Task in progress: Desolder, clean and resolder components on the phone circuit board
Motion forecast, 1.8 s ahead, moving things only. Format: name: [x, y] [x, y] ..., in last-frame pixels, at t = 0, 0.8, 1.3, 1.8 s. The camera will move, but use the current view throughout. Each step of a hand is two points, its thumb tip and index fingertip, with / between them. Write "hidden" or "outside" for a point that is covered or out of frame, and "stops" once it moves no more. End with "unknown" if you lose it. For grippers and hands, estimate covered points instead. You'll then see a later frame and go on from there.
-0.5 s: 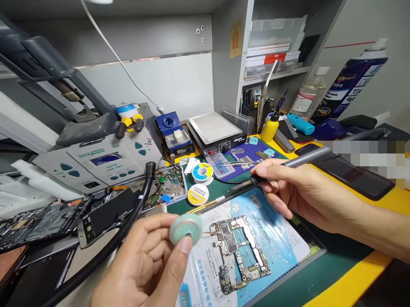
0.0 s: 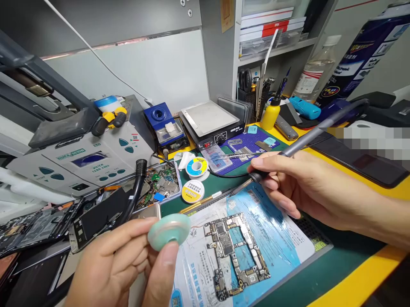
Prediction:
soldering iron with dark grey handle: [282, 156] [290, 163] [282, 177] [282, 177]
right hand: [245, 162]/[259, 181] [248, 198]/[263, 198] [248, 206]/[259, 202] [246, 209]/[258, 204]

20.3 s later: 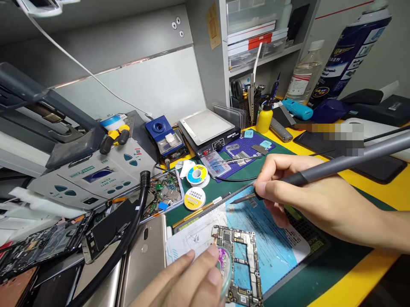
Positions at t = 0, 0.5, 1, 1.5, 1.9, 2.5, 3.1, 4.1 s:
soldering iron with dark grey handle: [314, 174] [314, 173] [289, 159] [280, 131] [176, 103] [165, 120] [166, 127] [166, 127]
pale green desoldering wick spool: hidden hidden [183, 235] [139, 189] [132, 192] [148, 200] [155, 211] [168, 186]
right hand: [255, 194]/[269, 199] [253, 192]/[268, 198] [240, 172]/[265, 179] [237, 145]/[232, 148] [151, 109]/[159, 111] [146, 123]/[156, 122] [223, 178]/[222, 174] outside/[404, 177]

